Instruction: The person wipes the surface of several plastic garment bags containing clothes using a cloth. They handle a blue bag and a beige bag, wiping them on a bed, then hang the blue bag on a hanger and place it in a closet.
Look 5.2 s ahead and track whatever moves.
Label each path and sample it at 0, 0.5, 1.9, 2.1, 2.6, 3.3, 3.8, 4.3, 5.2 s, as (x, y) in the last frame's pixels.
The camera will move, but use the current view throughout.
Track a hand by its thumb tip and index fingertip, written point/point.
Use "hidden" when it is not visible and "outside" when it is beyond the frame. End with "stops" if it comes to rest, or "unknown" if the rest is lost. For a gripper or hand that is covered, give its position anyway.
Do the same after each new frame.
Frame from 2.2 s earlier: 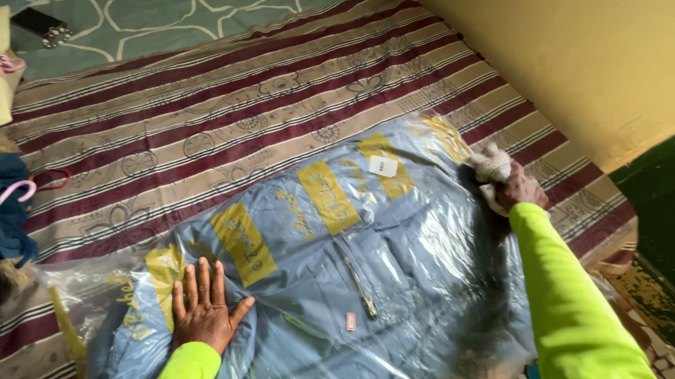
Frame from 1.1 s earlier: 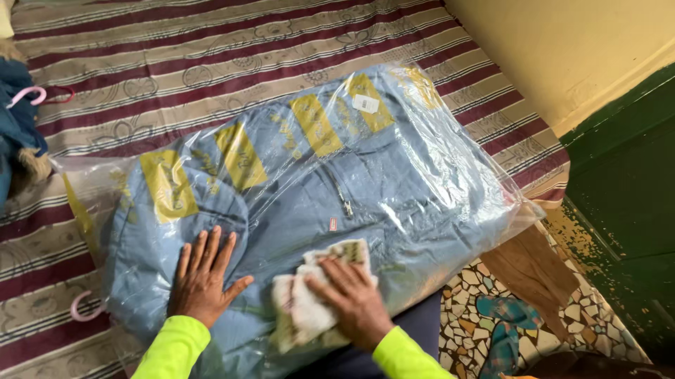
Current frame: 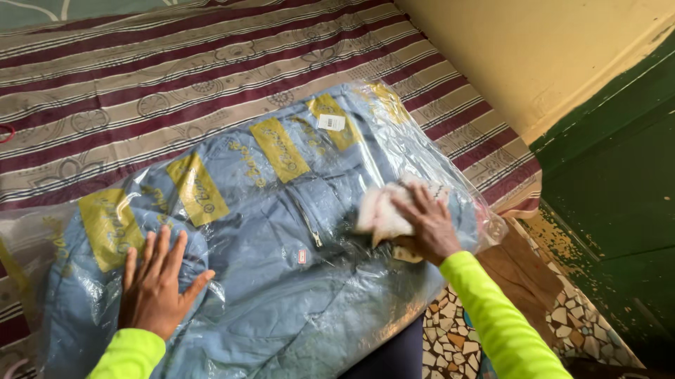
white patterned cloth: (392, 215) (354, 203) (330, 303) (379, 283) (364, 217) (168, 248) (208, 194) (281, 149) (313, 144)
left hand: (208, 280)/(177, 238) (173, 281)/(158, 252) (267, 327)/(263, 279) (280, 331)/(271, 279) (219, 293)/(192, 249) (139, 270)/(106, 238) (146, 273)/(101, 244) (172, 236)/(132, 200) (202, 227)/(169, 194)
right hand: (410, 227)/(408, 192) (359, 229)/(358, 188) (333, 341)/(337, 291) (386, 303)/(389, 272) (369, 248)/(378, 216) (175, 272)/(133, 240) (215, 211)/(194, 178) (297, 162)/(291, 128) (329, 155)/(330, 124)

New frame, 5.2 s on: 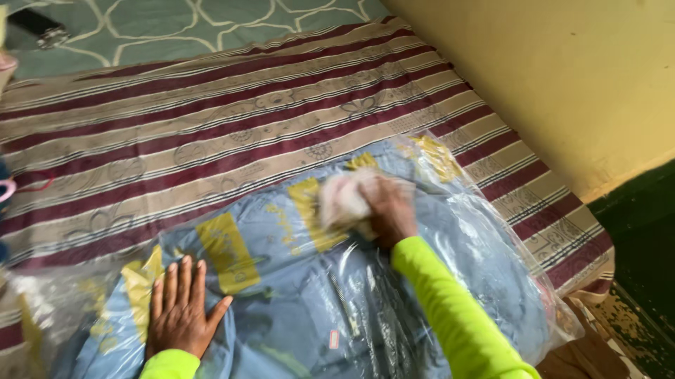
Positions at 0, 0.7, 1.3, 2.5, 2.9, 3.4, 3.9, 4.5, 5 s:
white patterned cloth: (350, 200) (309, 318) outside outside (114, 184) (145, 207) (145, 207) (160, 175) (100, 270)
left hand: (228, 301)/(197, 262) outside outside outside outside outside outside/(80, 359) (143, 361)/(80, 334) (146, 358)/(86, 330)
right hand: (369, 217)/(373, 184) (311, 355)/(293, 307) outside outside (91, 275)/(75, 226) outside outside/(117, 375) (192, 204)/(198, 163) (192, 288)/(182, 251)

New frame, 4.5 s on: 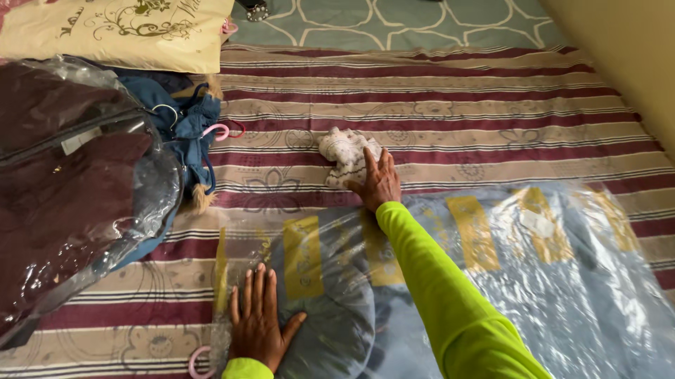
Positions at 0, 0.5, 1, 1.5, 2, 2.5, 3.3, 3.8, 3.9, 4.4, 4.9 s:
white patterned cloth: (349, 156) (328, 227) (305, 309) (268, 374) outside (275, 338) outside outside outside outside outside
left hand: (302, 311)/(267, 270) (303, 309)/(270, 268) (277, 335)/(257, 287) (254, 349)/(239, 301) (253, 351)/(254, 310) (263, 335)/(251, 301) (266, 342)/(264, 303) (262, 345)/(261, 305) (267, 345)/(260, 305) (338, 357)/(323, 308) (344, 355)/(327, 308)
right hand: (351, 187)/(368, 153) (359, 265)/(360, 230) (304, 324)/(308, 274) (283, 366)/(273, 331) outside/(283, 340) (309, 349)/(294, 312) outside outside outside outside outside

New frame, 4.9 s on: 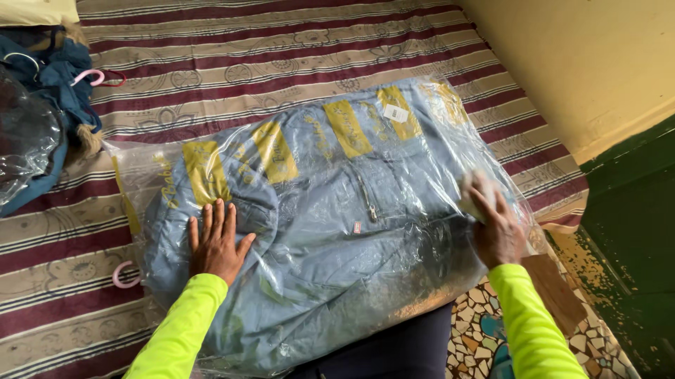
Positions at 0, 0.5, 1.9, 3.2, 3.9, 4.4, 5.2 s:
white patterned cloth: (480, 196) (429, 201) (429, 201) (223, 185) (278, 216) (316, 252) (357, 200)
left hand: (255, 234)/(232, 201) (355, 247)/(348, 211) (353, 254)/(340, 212) (244, 232)/(206, 200) (235, 235)/(206, 198) (245, 237)/(208, 201) (290, 241)/(262, 195)
right hand: (478, 221)/(468, 193) (355, 238)/(356, 231) (359, 226)/(363, 226) (253, 205)/(220, 175) (300, 239)/(282, 205) (345, 265)/(324, 232) (372, 227)/(369, 189)

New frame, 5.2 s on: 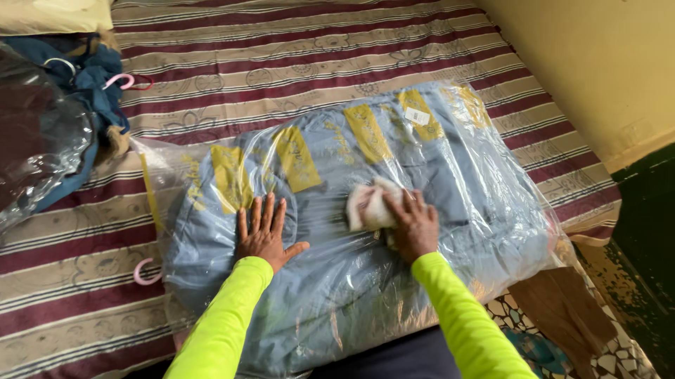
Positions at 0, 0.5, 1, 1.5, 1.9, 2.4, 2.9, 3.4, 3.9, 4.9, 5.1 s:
white patterned cloth: (374, 206) (374, 213) (319, 278) (413, 235) (256, 184) (449, 120) (426, 102) (360, 201) (426, 193) (380, 276) (505, 244)
left hand: (306, 245)/(280, 199) (306, 245)/(280, 199) (307, 243)/(281, 195) (283, 220)/(249, 177) (259, 228)/(225, 189) (259, 224)/(223, 184) (257, 225)/(222, 189) (259, 224)/(224, 184) (300, 241)/(274, 195) (323, 274)/(315, 226) (328, 279)/(317, 227)
right hand: (390, 234)/(387, 195) (394, 238)/(392, 196) (366, 275)/(348, 255) (433, 257)/(426, 222) (264, 215)/(239, 185) (443, 134)/(440, 112) (428, 125)/(423, 101) (404, 211)/(388, 190) (437, 226)/(431, 194) (405, 289)/(391, 263) (504, 261)/(516, 228)

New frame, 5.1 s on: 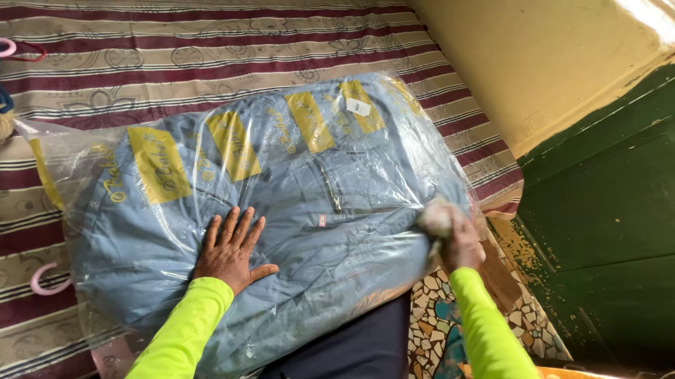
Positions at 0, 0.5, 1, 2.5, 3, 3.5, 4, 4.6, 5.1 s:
white patterned cloth: (439, 221) (322, 250) (299, 253) outside hidden hidden hidden hidden hidden
blue jacket in clear plastic bag with pink hanger: (285, 214) (285, 214) (285, 214) (319, 117) (319, 86) outside outside outside outside
left hand: (276, 268)/(262, 216) (230, 260)/(215, 218) (63, 297)/(69, 276) (179, 70)/(202, 45) unknown
right hand: (438, 237)/(448, 206) (348, 263)/(330, 232) (320, 264)/(310, 224) (219, 135)/(210, 99) outside unknown

